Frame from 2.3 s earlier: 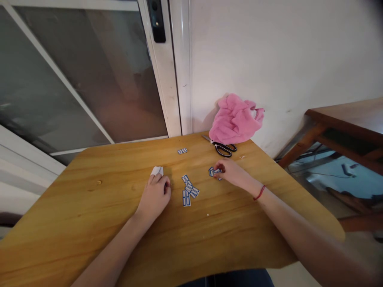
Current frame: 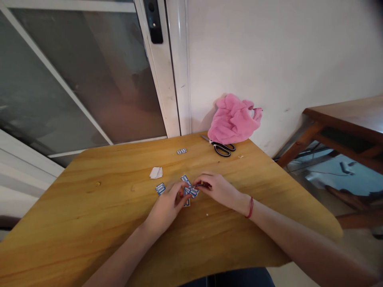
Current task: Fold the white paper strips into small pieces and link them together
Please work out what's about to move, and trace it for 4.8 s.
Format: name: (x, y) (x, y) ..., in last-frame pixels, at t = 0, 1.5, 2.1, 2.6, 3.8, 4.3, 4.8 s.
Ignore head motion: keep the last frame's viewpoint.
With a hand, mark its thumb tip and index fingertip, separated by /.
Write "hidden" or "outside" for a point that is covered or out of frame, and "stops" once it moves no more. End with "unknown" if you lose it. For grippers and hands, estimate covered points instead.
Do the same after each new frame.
small stack of blue-bordered label strips: (193, 188) (190, 189) (190, 189) (190, 189) (187, 190) (186, 192) (185, 193)
right hand: (198, 186)/(193, 186) (195, 191)/(193, 189) (194, 190)/(192, 189) (194, 191)/(192, 189) (193, 188)/(193, 190) stops

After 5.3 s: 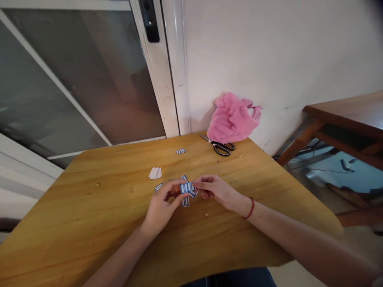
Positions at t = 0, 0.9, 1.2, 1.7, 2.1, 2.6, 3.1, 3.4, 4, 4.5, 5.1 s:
small stack of blue-bordered label strips: (186, 187) (188, 190) (188, 190) (189, 188) (191, 159) (182, 156) stops
left hand: (186, 194)/(185, 184) (181, 191)/(184, 187) (182, 192)/(184, 188) (187, 189)/(187, 191) (170, 179)/(175, 178) (172, 182)/(178, 179) (176, 185)/(181, 184) (172, 180)/(176, 179) (161, 178)/(165, 172) (159, 176)/(152, 172) (155, 174)/(153, 174)
right hand: (194, 185)/(196, 189) (193, 185)/(193, 190) (193, 185)/(194, 190) (193, 187)/(195, 189) (195, 158)/(196, 161) (186, 154)/(186, 156) (182, 152)/(186, 150) (184, 150)/(186, 149) (191, 195)/(193, 188) (194, 186)/(194, 184) (196, 186)/(195, 187)

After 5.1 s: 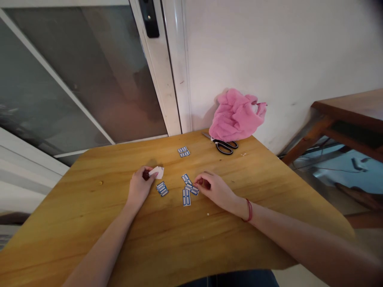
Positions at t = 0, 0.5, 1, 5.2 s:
single blue-bordered label strip: (153, 171) (151, 169) (145, 176) (139, 180)
left hand: (157, 173)/(154, 172) (148, 168)/(149, 169) (143, 178)/(143, 181) (143, 169)/(142, 168)
right hand: (197, 185)/(196, 186) (197, 185)/(196, 185) (197, 184)/(196, 185) (234, 167)/(231, 171)

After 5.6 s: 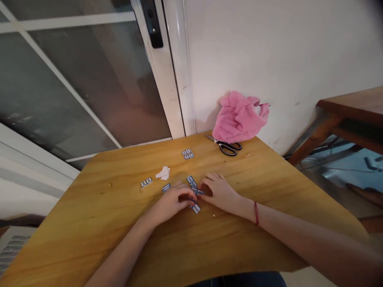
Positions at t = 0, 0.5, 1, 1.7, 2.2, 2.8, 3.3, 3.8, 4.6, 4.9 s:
bunch of narrow blue-and-white label strips: (196, 199) (196, 197) (197, 197) (199, 197) (197, 198) (195, 195) (197, 190) (198, 192) (200, 192) (203, 183)
left hand: (196, 203)/(198, 204) (192, 204)/(192, 192) (194, 204)/(192, 194) (194, 200)/(195, 189) (193, 204)/(193, 193) (194, 196)/(193, 193) (193, 188)/(195, 184) (194, 196)/(201, 193) (194, 195)/(198, 195) (188, 184)/(189, 176)
right hand: (199, 196)/(201, 189) (203, 188)/(204, 187) (203, 190)/(207, 188) (200, 200)/(203, 192) (198, 199)/(198, 195) (199, 196)/(199, 195) (201, 190)/(196, 189) (204, 195)/(198, 194) (204, 195)/(200, 194) (206, 186)/(204, 186)

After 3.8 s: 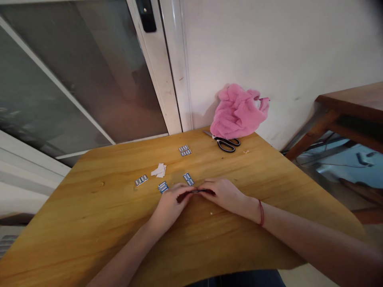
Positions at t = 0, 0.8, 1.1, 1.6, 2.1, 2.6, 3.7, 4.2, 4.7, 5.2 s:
bunch of narrow blue-and-white label strips: (195, 191) (197, 191) (201, 181) (199, 179) (200, 178) (195, 186) (194, 188) (194, 190) (199, 167) (193, 144)
narrow blue-and-white label strip: (189, 179) (189, 179) (189, 179) (189, 183) (190, 185) (195, 189) hidden hidden hidden hidden
left hand: (190, 194)/(198, 191) (191, 193)/(195, 193) (185, 181)/(186, 173) (186, 184)/(187, 180) (185, 184)/(185, 181) (186, 188)/(188, 184) (190, 192)/(192, 193) (189, 191)/(191, 192) (180, 181)/(179, 175) (179, 183)/(177, 174)
right hand: (201, 193)/(195, 191) (201, 193)/(197, 192) (204, 183)/(201, 183) (205, 181)/(202, 181) (204, 179)/(202, 180) (201, 187)/(197, 187) (201, 191)/(197, 190) (201, 189)/(197, 188) (203, 164)/(202, 167) (197, 145)/(195, 148)

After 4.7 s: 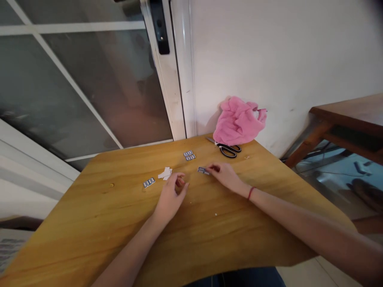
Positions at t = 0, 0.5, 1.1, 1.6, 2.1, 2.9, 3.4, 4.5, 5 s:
bunch of narrow blue-and-white label strips: (203, 171) (197, 150) (196, 153) stops
single blue-bordered label strip: (148, 183) (148, 183) (148, 183) (157, 179) (164, 176) (155, 170) hidden hidden hidden
left hand: (186, 183)/(185, 178) (184, 185)/(183, 177) (178, 181)/(178, 174) (161, 174)/(158, 172) (169, 176)/(166, 173) (163, 169)/(161, 171) (166, 173)/(162, 173) (166, 175)/(164, 173) (177, 174)/(175, 174)
right hand: (207, 168)/(206, 171) (200, 150)/(199, 154) (200, 153)/(199, 153) (203, 151)/(203, 147) (213, 162)/(209, 158) (212, 164)/(207, 163) (212, 165)/(207, 164) (211, 164)/(207, 165) (205, 169)/(202, 172)

